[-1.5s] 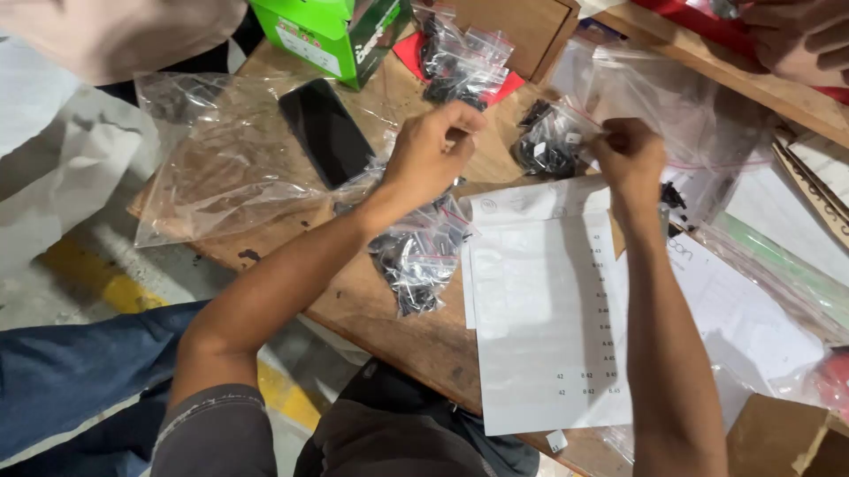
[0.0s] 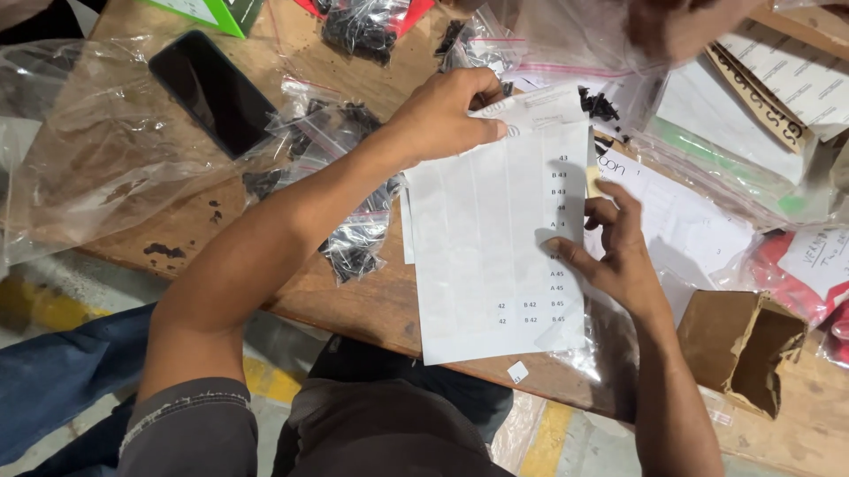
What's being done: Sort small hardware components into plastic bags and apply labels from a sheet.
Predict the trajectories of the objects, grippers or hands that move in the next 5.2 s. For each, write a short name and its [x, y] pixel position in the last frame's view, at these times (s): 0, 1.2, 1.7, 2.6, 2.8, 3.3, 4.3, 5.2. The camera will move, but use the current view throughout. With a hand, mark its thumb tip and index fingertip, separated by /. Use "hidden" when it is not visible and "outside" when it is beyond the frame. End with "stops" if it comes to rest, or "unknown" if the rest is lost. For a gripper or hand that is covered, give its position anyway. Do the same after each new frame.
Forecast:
white label sheet: [497, 232] [497, 239] [487, 238] [496, 259] stops
small zip bag of black parts: [365, 20] [365, 20] [365, 20] [365, 20] [355, 12] [391, 40] [496, 131] [494, 80]
small white number label: hidden hidden [555, 240] [538, 228] [529, 230] [540, 220] [518, 125] hidden
left hand: [502, 131]/[494, 111] [498, 141]/[493, 122] [489, 135]/[480, 115] [365, 32]/[367, 9] [368, 30]/[373, 22] [407, 25]/outside [498, 113]/[491, 81] [423, 99]/[416, 66]
right hand: [556, 247]/[599, 185] [544, 239]/[543, 219] [556, 249]/[559, 237] [546, 235]/[546, 221] [537, 238]/[537, 223] [546, 227]/[548, 204] [521, 121]/[533, 95] [526, 52]/[530, 65]

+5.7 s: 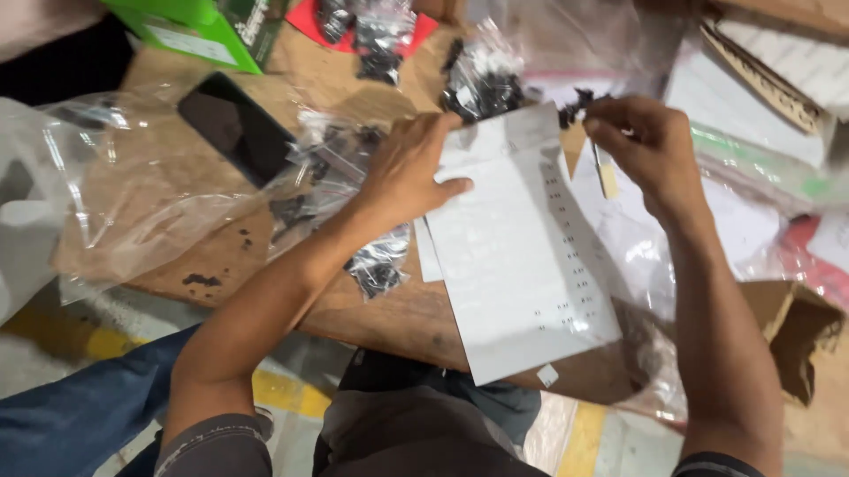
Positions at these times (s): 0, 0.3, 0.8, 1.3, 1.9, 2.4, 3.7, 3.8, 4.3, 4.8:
white label sheet: [517, 245] [517, 233] [511, 193] [512, 195] [520, 198] [516, 198] [518, 192] stops
small white number label: hidden hidden hidden hidden hidden [570, 238] [583, 239] [577, 243] [564, 254] [559, 258]
left hand: [467, 185]/[454, 120] [464, 153]/[459, 127] [458, 116]/[452, 100] [453, 117]/[448, 101] [456, 121]/[451, 102] [457, 120]/[453, 109] [559, 238]/[563, 196] [581, 258]/[580, 222] [561, 258]/[563, 226] [557, 260]/[556, 229]
right hand: [590, 129]/[589, 113] [614, 247]/[614, 225] [576, 256]/[606, 188] [564, 260]/[566, 231] [573, 250]/[574, 222] [572, 251]/[572, 233] [597, 243]/[602, 216] [589, 252]/[598, 218] [611, 317]/[629, 262] [554, 347]/[555, 302]

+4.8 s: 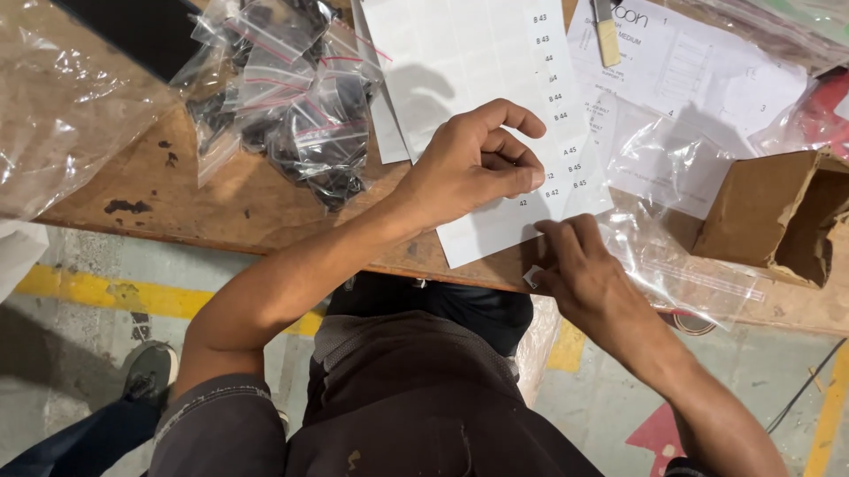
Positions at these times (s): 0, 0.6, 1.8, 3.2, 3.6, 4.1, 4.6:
white label sheet: [484, 90] [484, 90] [484, 90] [484, 90] [484, 90] [485, 147] [484, 118]
small white number label: [541, 176] [536, 171] [519, 126] outside hidden hidden hidden
left hand: [538, 179]/[537, 140] [525, 175]/[529, 128] outside outside outside [404, 54]/outside [399, 12]/outside
right hand: [536, 276]/[538, 226] [542, 189]/[545, 168] [527, 125]/[522, 126] outside outside outside [591, 179]/[597, 145]

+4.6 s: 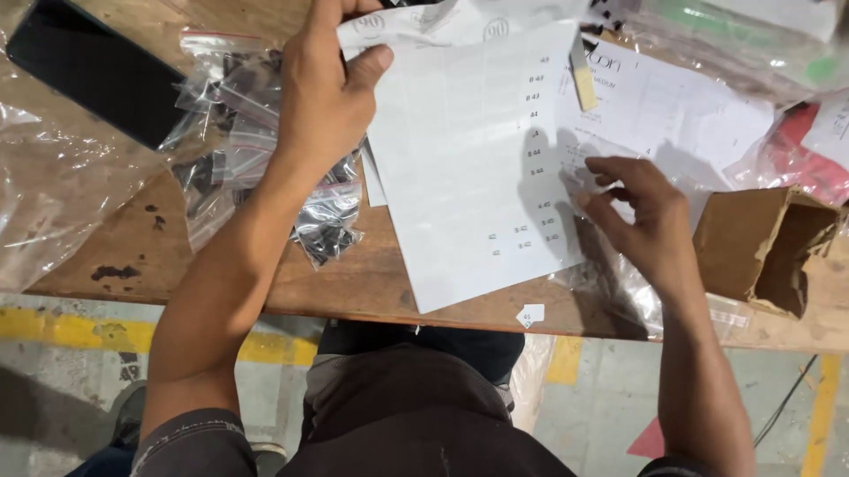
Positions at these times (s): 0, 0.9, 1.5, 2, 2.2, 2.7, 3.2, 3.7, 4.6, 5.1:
white label sheet: [478, 152] [470, 131] [463, 128] [468, 129] [470, 132] [469, 136] [465, 133] [458, 155] [481, 243] [481, 243]
small white number label: hidden hidden hidden hidden hidden hidden [536, 203] [580, 169] [517, 138] [531, 132]
left hand: [393, 52]/[375, 18] [364, 19]/[349, 4] [352, 11]/outside [355, 12]/outside [355, 18]/outside [354, 27]/[336, 9] [354, 27]/[340, 7] [380, 43]/[364, 8] outside outside
right hand: [585, 202]/[589, 169] [549, 205]/[567, 170] [538, 217]/[538, 184] [539, 207]/[536, 181] [540, 204]/[538, 178] [537, 209]/[538, 188] [539, 213]/[538, 198] [586, 175]/[597, 162] [525, 143]/[526, 129] [543, 130]/[548, 104]

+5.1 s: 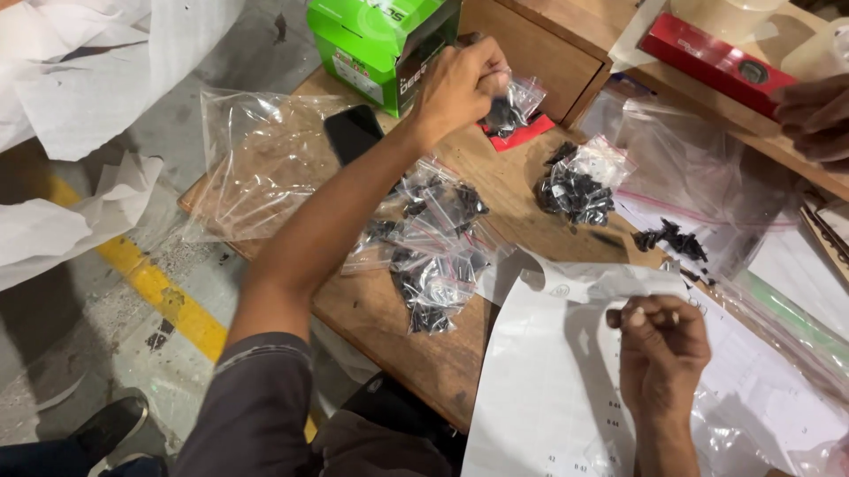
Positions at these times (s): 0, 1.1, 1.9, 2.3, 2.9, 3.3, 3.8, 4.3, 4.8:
white label sheet: [557, 384] [557, 384] [557, 384] [557, 384] [562, 349] [567, 342] [593, 329] [578, 275] [777, 365]
small zip bag of black parts: [501, 103] [559, 207] [626, 160] [577, 173] [590, 187] stops
small white number label: [629, 314] [604, 187] hidden hidden hidden hidden hidden hidden hidden
left hand: [501, 75]/[497, 72] [564, 183]/[556, 143] [528, 175]/[528, 141] [451, 296]/[460, 277] [515, 333]/[527, 306] [519, 310]/[532, 277] [536, 321]/[557, 276] [546, 245]/[568, 177] [686, 316]/[725, 254]
right hand: [640, 318]/[652, 301] [599, 191]/[626, 168] [635, 155]/[630, 166] [604, 160]/[614, 155] [740, 222]/[750, 210] [676, 375]/[683, 366] [648, 386]/[709, 363] [610, 352]/[633, 327] [843, 418]/outside

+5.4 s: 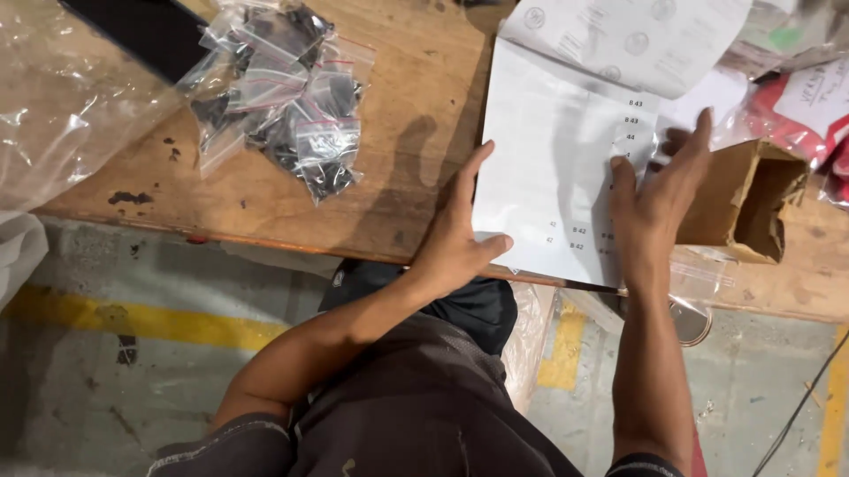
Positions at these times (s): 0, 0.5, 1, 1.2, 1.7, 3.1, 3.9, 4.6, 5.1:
white label sheet: [564, 152] [537, 155] [579, 172] [580, 173] [545, 160] stops
small white number label: hidden hidden hidden hidden [565, 243] [604, 212] [586, 247] [577, 253] [562, 248]
small white number label: hidden hidden hidden hidden hidden hidden [473, 258] [491, 223] hidden
left hand: [512, 241]/[488, 145] [491, 241]/[441, 170] [558, 307]/[574, 244] [573, 273]/[574, 249] [545, 260]/[556, 254] [552, 289]/[560, 293] [468, 271]/[469, 265] [478, 221]/[457, 224] [346, 137]/[313, 114]
right hand: [622, 162]/[707, 118] [588, 250]/[644, 212] [628, 281]/[691, 257] [609, 282]/[634, 261] [562, 243]/[576, 216] [627, 219]/[622, 210] [602, 254]/[596, 245] [593, 261]/[589, 256] [580, 254]/[574, 249]

